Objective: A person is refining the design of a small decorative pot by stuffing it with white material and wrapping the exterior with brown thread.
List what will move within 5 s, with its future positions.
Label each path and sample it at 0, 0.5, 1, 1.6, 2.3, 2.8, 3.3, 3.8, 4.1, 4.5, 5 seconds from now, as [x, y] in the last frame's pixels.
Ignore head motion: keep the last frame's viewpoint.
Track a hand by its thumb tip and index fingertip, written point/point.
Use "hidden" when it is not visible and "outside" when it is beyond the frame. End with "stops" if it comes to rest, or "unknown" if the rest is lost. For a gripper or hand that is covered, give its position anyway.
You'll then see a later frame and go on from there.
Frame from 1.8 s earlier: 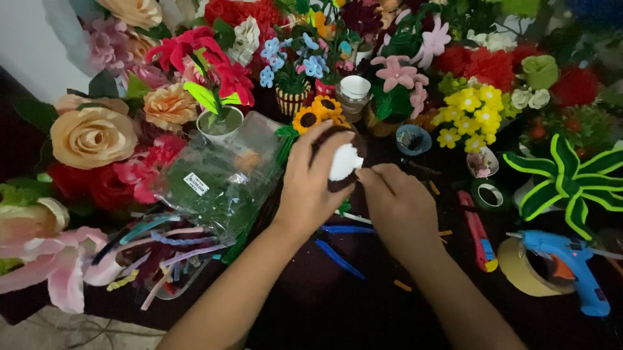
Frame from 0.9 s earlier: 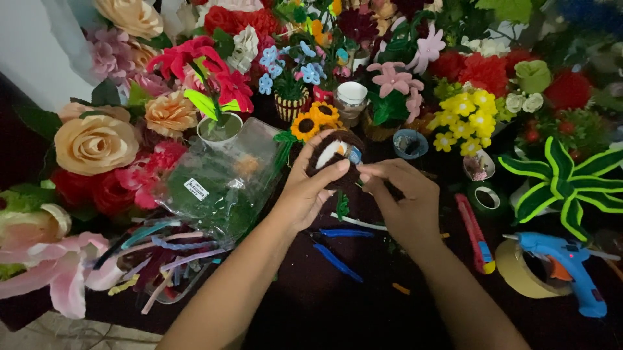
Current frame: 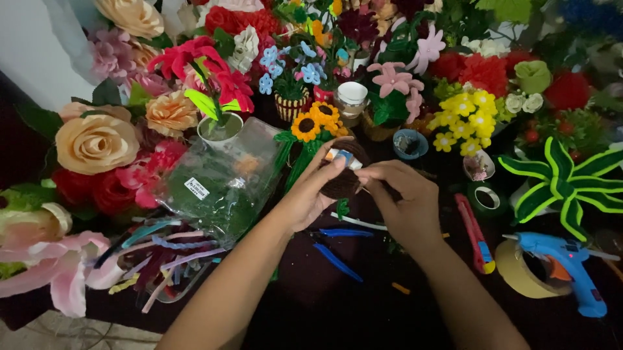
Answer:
small brown-wrapped pot with white filling: [342, 167] [323, 159] [304, 146] [323, 157] [326, 158] [301, 147] [327, 157] [336, 161] [337, 162] [342, 163] [326, 156]
blue-handled cutting pliers: [334, 246] [334, 246] [357, 207] [360, 188] [363, 188] [327, 244] [337, 247] stops
brown pipe cleaner: hidden [361, 156] [369, 134] [370, 157] hidden hidden hidden hidden hidden hidden hidden
left hand: [348, 155]/[344, 137] [334, 145]/[328, 134] [312, 137]/[296, 123] [332, 153]/[321, 130] [336, 157]/[324, 132] [304, 145]/[295, 123] [338, 160]/[323, 132] [343, 164]/[332, 134] [347, 167]/[329, 134] [355, 172]/[335, 136] [323, 144]/[321, 124]
right hand: [364, 176]/[356, 171] [337, 270]/[345, 222] [352, 215]/[355, 202] [358, 195]/[346, 184] [360, 194]/[350, 209] [321, 262]/[334, 221] [351, 164]/[342, 167] [358, 168]/[357, 170] [354, 173]/[354, 172] [355, 176]/[358, 175] [355, 193]/[356, 189]

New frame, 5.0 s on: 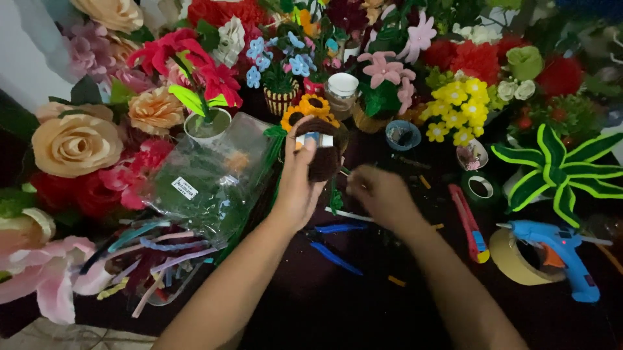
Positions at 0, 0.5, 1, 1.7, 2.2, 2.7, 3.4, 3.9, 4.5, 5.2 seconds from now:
small brown-wrapped pot with white filling: [318, 150] [321, 147] [326, 155] [346, 174] [335, 168] [333, 158] [337, 161] [334, 158] [327, 151] [341, 162]
left hand: [314, 137]/[312, 117] [347, 163]/[303, 111] [342, 171]/[331, 126] [350, 199]/[370, 148] [338, 192]/[350, 126] [339, 178]/[341, 127] [338, 180]/[347, 133] [341, 180]/[343, 130] [353, 172]/[322, 130] [339, 156]/[336, 138]
right hand: [349, 187]/[350, 183] [387, 155]/[382, 152] [363, 177]/[361, 166] [403, 151]/[395, 133] [391, 155]/[384, 138] [363, 175]/[360, 164] [354, 181]/[357, 175] [352, 176]/[354, 170] [361, 167]/[353, 159] [358, 169]/[354, 162]

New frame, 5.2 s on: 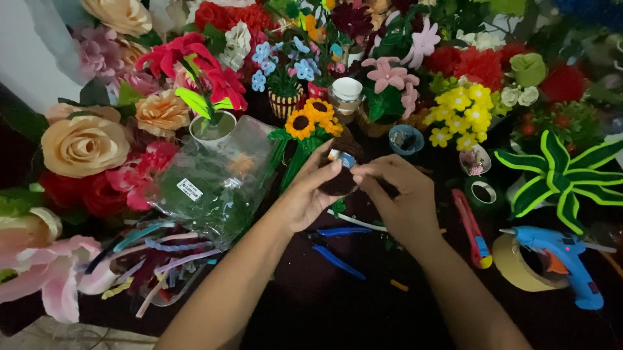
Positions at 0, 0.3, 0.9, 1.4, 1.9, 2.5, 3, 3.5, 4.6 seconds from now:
small brown-wrapped pot with white filling: [342, 166] [339, 167] [311, 151] [292, 142] [304, 145] [307, 145] [307, 146] [286, 141] [334, 165]
blue-handled cutting pliers: [335, 245] [335, 245] [335, 245] [336, 201] [348, 180] [349, 179] [350, 178] [329, 223] [324, 249]
brown pipe cleaner: hidden hidden [363, 136] [350, 120] [356, 145] [355, 146] [355, 145] hidden hidden
left hand: [340, 159]/[338, 142] [349, 173]/[339, 142] [308, 144]/[307, 127] [291, 139]/[283, 115] [312, 146]/[303, 122] [316, 148]/[307, 122] [317, 148]/[308, 123] [287, 134]/[280, 113] [344, 171]/[337, 135]
right hand: [359, 173]/[355, 166] [355, 175]/[354, 172] [335, 277]/[330, 218] [333, 220]/[333, 192] [341, 192]/[336, 183] [343, 187]/[340, 180] [344, 188]/[339, 188] [321, 236]/[338, 209] [354, 171]/[353, 178]

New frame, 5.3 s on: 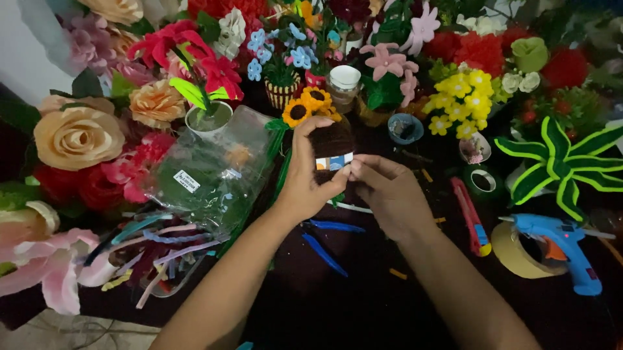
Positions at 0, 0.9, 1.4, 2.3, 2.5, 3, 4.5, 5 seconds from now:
small brown-wrapped pot with white filling: [332, 152] [304, 132] [319, 145] [329, 151] [329, 151] [325, 151] [335, 157] [317, 145]
left hand: [345, 165]/[328, 123] [316, 132]/[297, 109] [347, 156]/[320, 105] [338, 162]/[342, 125] [337, 166]/[342, 128] [342, 168]/[332, 122] [333, 141]/[337, 123] [321, 132]/[324, 123]
right hand: [350, 164]/[349, 160] [327, 191]/[327, 189] [379, 154]/[362, 140] [349, 163]/[358, 178] [350, 163]/[357, 178] [353, 164]/[353, 169] [353, 166]/[349, 157] [348, 194]/[356, 181]

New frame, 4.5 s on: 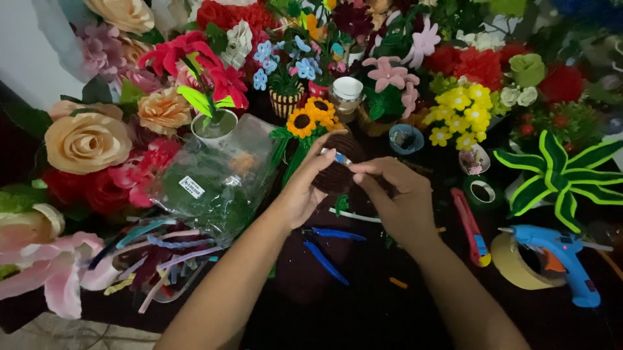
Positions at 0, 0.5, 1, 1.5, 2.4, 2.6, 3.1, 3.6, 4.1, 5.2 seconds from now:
small brown-wrapped pot with white filling: [338, 165] [320, 153] [291, 138] [313, 148] [319, 152] [320, 152] [319, 152] [321, 153] [294, 140] [338, 163]
blue-handled cutting pliers: [325, 246] [325, 246] [331, 221] [348, 187] [353, 184] [353, 183] [353, 185] [354, 185] [314, 243] [327, 257]
left hand: [337, 149]/[340, 132] [325, 140]/[328, 132] [288, 130]/[295, 117] [319, 146]/[311, 121] [331, 150]/[320, 121] [332, 151]/[322, 121] [331, 149]/[321, 121] [331, 151]/[320, 122] [293, 138]/[291, 117] [346, 166]/[338, 130]
right hand: [356, 174]/[352, 166] [350, 202]/[358, 189] [323, 238]/[337, 218] [342, 190]/[330, 191] [347, 185]/[338, 189] [348, 186]/[340, 192] [343, 186]/[339, 192] [346, 185]/[339, 193] [306, 257]/[321, 227] [360, 172]/[359, 175]

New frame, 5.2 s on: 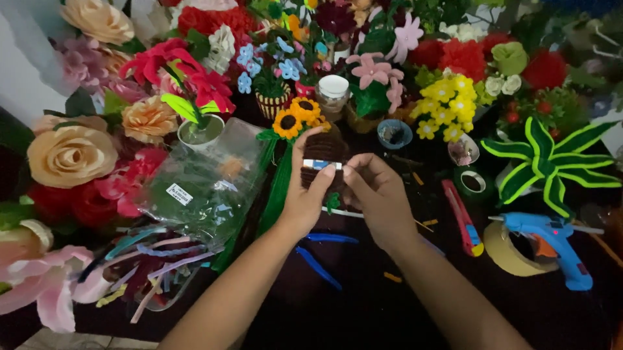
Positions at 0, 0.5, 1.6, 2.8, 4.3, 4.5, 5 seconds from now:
small brown-wrapped pot with white filling: [323, 162] [319, 161] [326, 159] [225, 165] [265, 178] [269, 184] [279, 186]
long brown pipe cleaner: hidden hidden hidden hidden [245, 259] [244, 260] [237, 305]
left hand: [331, 165]/[321, 130] [336, 169]/[308, 131] [322, 152]/[320, 123] [199, 141]/[220, 139] [259, 153]/[265, 151] [267, 162]/[264, 157] [284, 169]/[279, 165]
right hand: [346, 170]/[345, 173] [338, 176]/[336, 170] [347, 167]/[341, 170] [250, 243]/[248, 235] [252, 315]/[239, 309] [254, 314]/[241, 311] outside

